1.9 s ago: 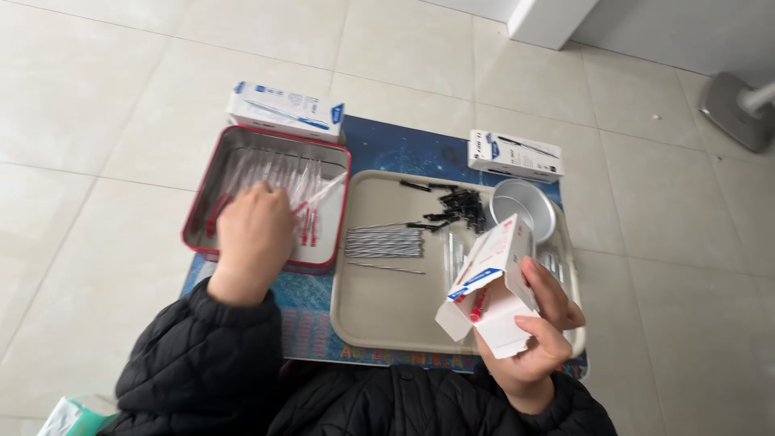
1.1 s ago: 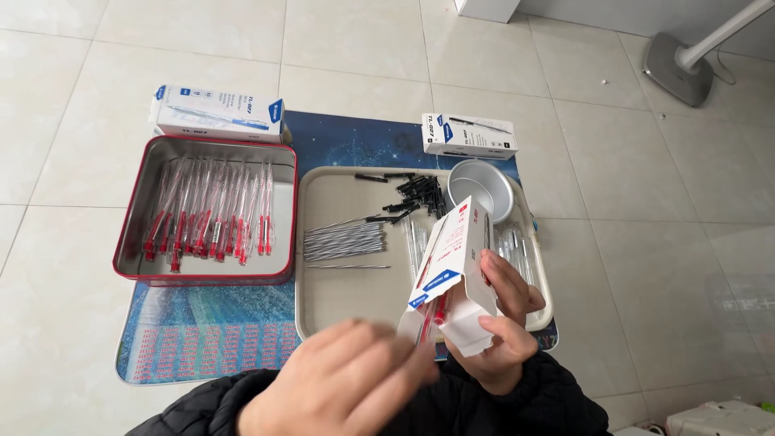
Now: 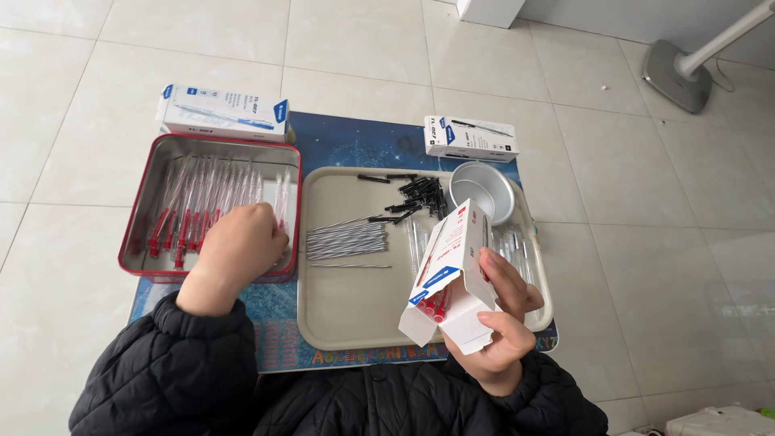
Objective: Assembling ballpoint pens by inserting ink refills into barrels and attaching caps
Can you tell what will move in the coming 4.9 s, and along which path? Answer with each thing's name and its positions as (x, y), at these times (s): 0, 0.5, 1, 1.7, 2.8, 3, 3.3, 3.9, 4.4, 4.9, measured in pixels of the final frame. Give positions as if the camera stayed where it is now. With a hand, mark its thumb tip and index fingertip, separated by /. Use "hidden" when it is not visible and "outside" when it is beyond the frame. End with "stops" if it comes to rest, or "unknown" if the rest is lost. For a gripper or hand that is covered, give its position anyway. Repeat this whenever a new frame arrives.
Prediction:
white cardboard box with red pen print: (453, 274) (454, 273) (456, 267) (457, 277) (461, 281) (452, 283) (452, 280) (455, 277) (460, 288) (452, 284)
clear pen with red cap: (282, 200) (287, 194) (443, 394) hidden hidden hidden hidden hidden hidden hidden
clear pen with red cap: hidden hidden (292, 212) (292, 212) (292, 212) (292, 212) (289, 183) (430, 397) hidden hidden
clear pen with red cap: hidden hidden hidden hidden hidden hidden (265, 209) (265, 209) (265, 209) (304, 195)
left hand: (268, 231)/(258, 241) (276, 221)/(259, 235) (468, 355)/(457, 305) (244, 219)/(253, 217) (316, 237)/(308, 243) (268, 218)/(251, 225) (270, 225)/(267, 216) (463, 381)/(461, 319) (266, 226)/(248, 218) (265, 214)/(254, 227)
right hand: (440, 286)/(486, 319) (444, 288)/(486, 318) (472, 319)/(489, 324) (448, 290)/(491, 323) (471, 310)/(492, 326) (451, 297)/(485, 328) (442, 296)/(486, 326) (462, 318)/(485, 336) (447, 347)/(506, 288) (421, 319)/(489, 332)

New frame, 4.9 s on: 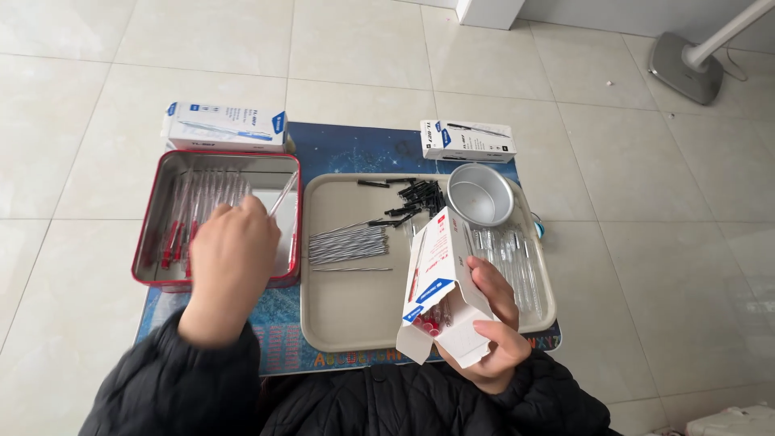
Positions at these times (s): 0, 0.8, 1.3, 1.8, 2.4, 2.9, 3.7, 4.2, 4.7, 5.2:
white cardboard box with red pen print: (443, 281) (445, 278) (431, 284) (435, 281) (434, 282) (429, 286) (437, 284) (427, 289) (429, 284) (433, 278)
clear pen with red cap: (282, 195) (422, 319) hidden hidden hidden hidden hidden hidden hidden hidden
clear pen with red cap: (247, 223) (247, 223) (248, 205) (304, 392) hidden hidden hidden hidden hidden hidden
clear pen with red cap: hidden (240, 219) (240, 219) (240, 219) (240, 219) (262, 199) (429, 333) hidden hidden hidden
clear pen with red cap: hidden hidden hidden hidden hidden (238, 197) (238, 197) (226, 191) (415, 394) (396, 328)
left hand: (264, 219)/(253, 231) (465, 406)/(441, 305) (247, 251)/(242, 254) (310, 295)/(305, 301) (302, 279)/(312, 267) (254, 238)/(254, 233) (445, 405)/(431, 319) (237, 234)/(241, 232) (425, 371)/(425, 339) (427, 340)/(429, 307)
right hand: (415, 317)/(480, 327) (448, 326)/(475, 325) (410, 311)/(464, 325) (425, 308)/(467, 319) (438, 341)/(473, 327) (440, 317)/(465, 325) (435, 325)/(471, 325) (414, 316)/(462, 324) (446, 326)/(462, 326) (432, 320)/(462, 324)

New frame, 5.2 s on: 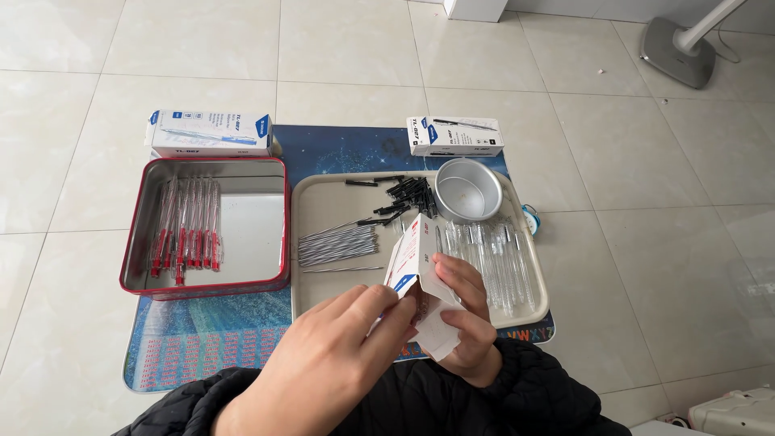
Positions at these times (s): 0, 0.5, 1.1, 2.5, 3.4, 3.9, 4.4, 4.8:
clear pen with red cap: (217, 225) (217, 225) (217, 225) (271, 199) hidden hidden hidden hidden
clear pen with red cap: (208, 224) (208, 224) (208, 224) (208, 224) (270, 208) (385, 345) hidden hidden
clear pen with red cap: hidden hidden hidden hidden (226, 207) (226, 207) (226, 207) (208, 203)
left hand: (412, 335)/(412, 302) (393, 326)/(406, 300) (222, 243)/(203, 242) (286, 235)/(264, 233) (238, 227)/(239, 222) (393, 370)/(402, 343) (403, 308)/(414, 278) (256, 229)/(234, 237)
right hand: (419, 315)/(449, 318) (420, 310)/(447, 319) (405, 314)/(446, 315) (406, 319)/(454, 317) (411, 311)/(458, 313) (411, 312)/(449, 312) (417, 311)/(432, 306) (413, 312)/(435, 303)

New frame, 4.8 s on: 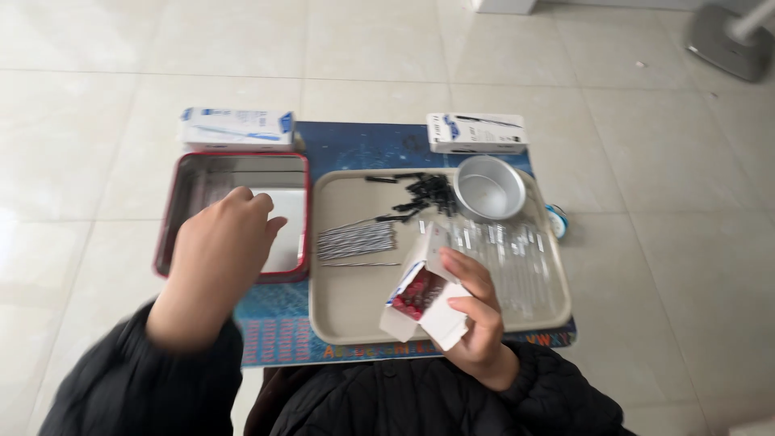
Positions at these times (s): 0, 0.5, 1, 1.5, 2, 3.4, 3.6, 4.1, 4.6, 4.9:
white cardboard box with red pen print: (427, 286) (419, 288) (416, 288) (418, 286) (423, 287) (408, 301) (408, 299) (407, 299) (412, 293) (416, 298)
clear pen with red cap: (233, 197) (228, 194) (330, 189) (387, 321) (393, 307) hidden hidden hidden hidden hidden
bunch of clear pens with red caps: hidden hidden (221, 213) (221, 213) (221, 213) (214, 204) (204, 291) (347, 217) (347, 169) hidden
left hand: (279, 224)/(259, 230) (226, 244)/(224, 234) (287, 263)/(255, 295) (378, 350)/(341, 358) (409, 326)/(370, 315) (196, 203)/(186, 197) (209, 293)/(197, 272) (327, 326)/(347, 345) (407, 290)/(396, 270) (407, 310)/(393, 304)
right hand: (430, 312)/(452, 305) (420, 310)/(447, 305) (426, 309)/(448, 306) (423, 313)/(445, 310) (420, 323)/(452, 306) (401, 343)/(427, 284) stops

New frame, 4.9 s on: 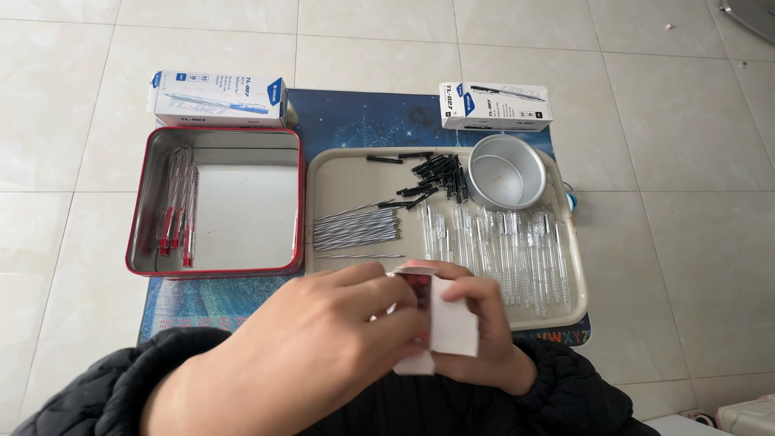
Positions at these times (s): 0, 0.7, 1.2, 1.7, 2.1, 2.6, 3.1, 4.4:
white cardboard box with red pen print: (430, 315) (417, 314) (418, 308) (423, 313) (438, 313) (430, 329) (416, 308) (426, 312)
clear pen with red cap: (190, 216) (196, 186) (198, 176) (422, 382) hidden hidden hidden hidden
clear pen with red cap: (179, 203) (179, 203) (179, 203) (179, 203) (179, 203) (179, 203) (220, 183) hidden
left hand: (425, 346)/(406, 335) (167, 213)/(170, 224) (190, 221)/(189, 210) (415, 368)/(400, 372) (443, 362)/(437, 294) (246, 232)/(250, 256) (209, 210)/(197, 212) (400, 329)/(381, 302)
right hand: (411, 363)/(446, 297) (402, 364)/(444, 298) (405, 357)/(444, 292) (402, 361)/(446, 303) (427, 369)/(439, 286) (422, 378)/(467, 312) (412, 354)/(442, 291) (412, 360)/(452, 295)

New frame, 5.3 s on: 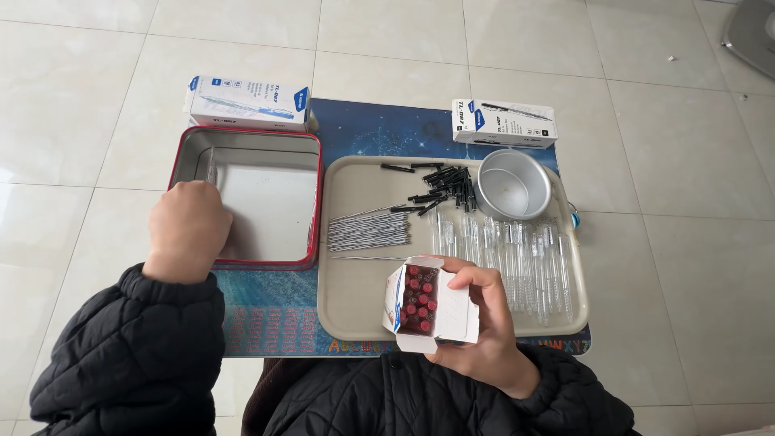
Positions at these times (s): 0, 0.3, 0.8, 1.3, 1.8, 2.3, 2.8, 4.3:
clear pen with red cap: (212, 170) (271, 290) (426, 325) hidden hidden hidden hidden hidden
clear pen with red cap: (203, 201) (203, 201) (203, 201) (203, 201) (242, 170) (426, 270) (435, 307) hidden
left hand: (204, 220)/(209, 219) (333, 316)/(340, 318) (450, 357)/(434, 324) (322, 283)/(366, 269) (232, 210)/(229, 184) (417, 293)/(416, 286) (424, 295)/(420, 308) (407, 308)/(407, 288)

